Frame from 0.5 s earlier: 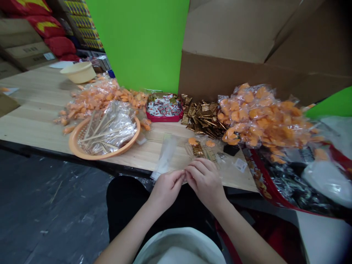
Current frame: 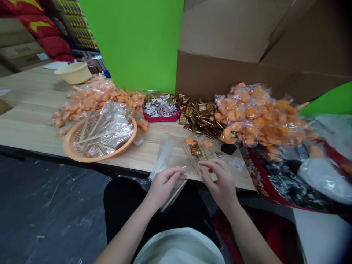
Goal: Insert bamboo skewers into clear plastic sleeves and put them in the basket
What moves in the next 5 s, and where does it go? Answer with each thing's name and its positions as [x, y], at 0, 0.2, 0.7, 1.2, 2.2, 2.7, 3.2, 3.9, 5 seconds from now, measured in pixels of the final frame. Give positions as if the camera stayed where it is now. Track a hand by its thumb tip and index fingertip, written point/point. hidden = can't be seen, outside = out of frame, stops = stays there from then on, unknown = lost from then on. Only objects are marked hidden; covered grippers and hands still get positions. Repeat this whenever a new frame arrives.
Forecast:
clear sleeve with bamboo skewers: [173, 197] [183, 186] [181, 189] [179, 191] [188, 212] [187, 211] [176, 204] hidden hidden
pair of bamboo skewers: hidden hidden hidden hidden hidden hidden hidden [205, 158] [191, 157]
left hand: [181, 173]/[187, 172] [186, 177]/[192, 179] [185, 179]/[192, 183] [174, 169]/[180, 169] [184, 176]/[185, 172] [188, 179]/[186, 169] [186, 188]/[187, 183] [160, 168]/[163, 164] [168, 159]/[170, 154]
right hand: [201, 169]/[198, 166] [190, 175]/[186, 174] [189, 175]/[185, 177] [222, 190]/[222, 194] [190, 178]/[187, 175] [200, 174]/[193, 166] [195, 169]/[192, 174] [208, 165]/[209, 165] [193, 158]/[193, 164]

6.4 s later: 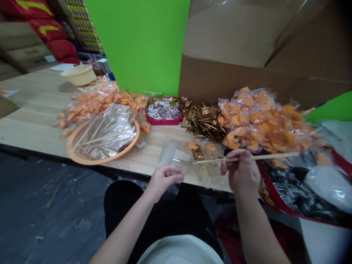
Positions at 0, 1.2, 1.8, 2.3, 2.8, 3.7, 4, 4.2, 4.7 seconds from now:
pair of bamboo skewers: [246, 158] [239, 154] [204, 156] [172, 203] [177, 207] [184, 200] [186, 198] [215, 198] [222, 195]
clear plastic sleeve: [176, 176] [169, 207] [171, 210] [172, 206] [178, 208] [184, 198] [186, 196] [216, 198] [226, 198]
left hand: [182, 176]/[181, 170] [185, 180]/[185, 175] [189, 187]/[191, 184] [192, 186]/[194, 186] [192, 189]/[192, 184] [187, 187]/[194, 187] [184, 180]/[188, 179] [191, 188]/[194, 181] [220, 199]/[224, 190]
right hand: [242, 151]/[229, 157] [229, 149]/[219, 158] [192, 159]/[190, 172] [195, 169]/[187, 153] [191, 173]/[192, 179] [192, 183]/[187, 182] [220, 176]/[217, 176] [232, 190]/[229, 193] [250, 194]/[250, 200]

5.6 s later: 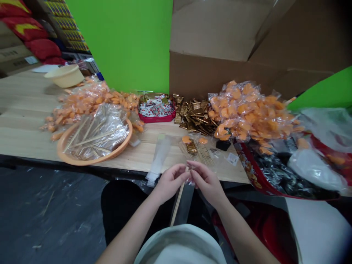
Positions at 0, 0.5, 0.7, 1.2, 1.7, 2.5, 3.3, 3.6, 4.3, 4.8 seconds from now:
clear plastic sleeve: [183, 201] [179, 199] [179, 201] [179, 198] [183, 198] [101, 121] hidden hidden hidden hidden
pair of bamboo skewers: hidden hidden hidden hidden hidden hidden [205, 160] [207, 162] [192, 165] [179, 159]
left hand: [190, 176]/[191, 169] [187, 169]/[185, 172] [187, 170]/[188, 171] [189, 169]/[186, 171] [188, 169]/[187, 170] [107, 130]/[105, 123] [168, 170]/[168, 164] [174, 172]/[177, 169] [170, 159]/[172, 152] [163, 163]/[167, 160]
right hand: [191, 171]/[186, 163] [198, 170]/[190, 162] [197, 174]/[187, 167] [198, 174]/[190, 167] [194, 163]/[193, 170] [207, 169]/[205, 169] [207, 165]/[207, 169] [208, 167]/[210, 171] [187, 167]/[185, 174] [171, 152]/[174, 158]

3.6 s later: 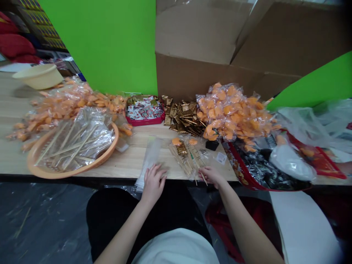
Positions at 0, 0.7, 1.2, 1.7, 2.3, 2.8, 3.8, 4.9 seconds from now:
pair of bamboo skewers: [197, 164] [181, 169] [169, 163] [169, 161] [175, 165] [174, 163] [161, 159] [174, 160]
clear plastic sleeve: [151, 159] [150, 155] [152, 154] [156, 160] [157, 168] [147, 175] [141, 173] [157, 198]
left hand: [165, 176]/[167, 173] [160, 163]/[162, 156] [152, 168]/[156, 165] [154, 152]/[151, 148] [160, 161]/[162, 155] [150, 165]/[149, 159] [138, 162]/[139, 162] [169, 186]/[171, 182]
right hand: [199, 169]/[200, 172] [177, 171]/[175, 178] [161, 156]/[164, 162] [160, 161]/[160, 164] [171, 162]/[167, 169] [171, 159]/[170, 165] [158, 157]/[158, 160] [188, 144]/[186, 131]

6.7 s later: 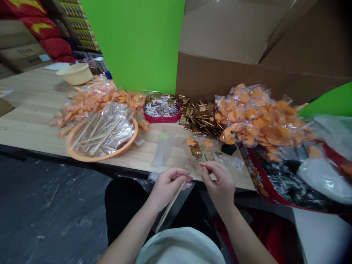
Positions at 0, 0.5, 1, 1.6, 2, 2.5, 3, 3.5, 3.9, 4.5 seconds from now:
pair of bamboo skewers: [171, 206] [172, 194] [186, 201] [177, 210] [178, 201] [92, 124] [90, 133] stops
clear plastic sleeve: [172, 207] [173, 192] [187, 200] [177, 208] [176, 201] [92, 124] [90, 133] stops
pair of bamboo skewers: hidden hidden hidden hidden hidden [206, 164] [217, 176] [192, 190] [196, 164] [189, 168]
clear plastic sleeve: hidden hidden hidden hidden hidden hidden hidden [162, 155] [161, 153] [176, 177]
left hand: [189, 176]/[190, 174] [172, 165]/[172, 165] [188, 178]/[186, 175] [185, 177]/[186, 171] [185, 182]/[182, 169] [108, 126]/[101, 115] [176, 176]/[179, 174] [197, 178]/[199, 175] [177, 160]/[179, 156] [175, 186]/[184, 183]
right hand: [204, 170]/[198, 167] [217, 191]/[217, 193] [191, 175]/[187, 168] [196, 181]/[185, 174] [188, 173]/[187, 176] [205, 163]/[206, 165] [210, 167]/[210, 172] [190, 190]/[187, 194] [200, 157]/[195, 161] [181, 165]/[178, 170]

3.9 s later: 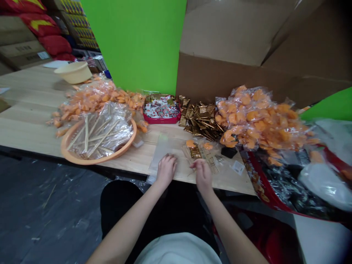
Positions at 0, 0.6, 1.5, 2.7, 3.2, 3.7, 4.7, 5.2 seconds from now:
pair of bamboo skewers: [196, 169] [189, 172] [247, 158] [192, 172] [165, 201] [171, 196] [184, 209] [184, 223]
clear plastic sleeve: [161, 156] [175, 183] [170, 201] [171, 211] [161, 206] [169, 197] [178, 211] [179, 226]
left hand: [177, 164]/[179, 160] [174, 192]/[183, 189] [181, 185]/[181, 178] [186, 194]/[188, 190] [176, 179]/[176, 171] [176, 177]/[179, 176] [172, 174]/[176, 171] [183, 185]/[183, 178]
right hand: [200, 162]/[195, 166] [181, 169]/[178, 174] [231, 156]/[219, 165] [198, 162]/[195, 149] [181, 176]/[181, 167] [185, 178]/[184, 179] [216, 207]/[219, 210] [188, 182]/[188, 181]

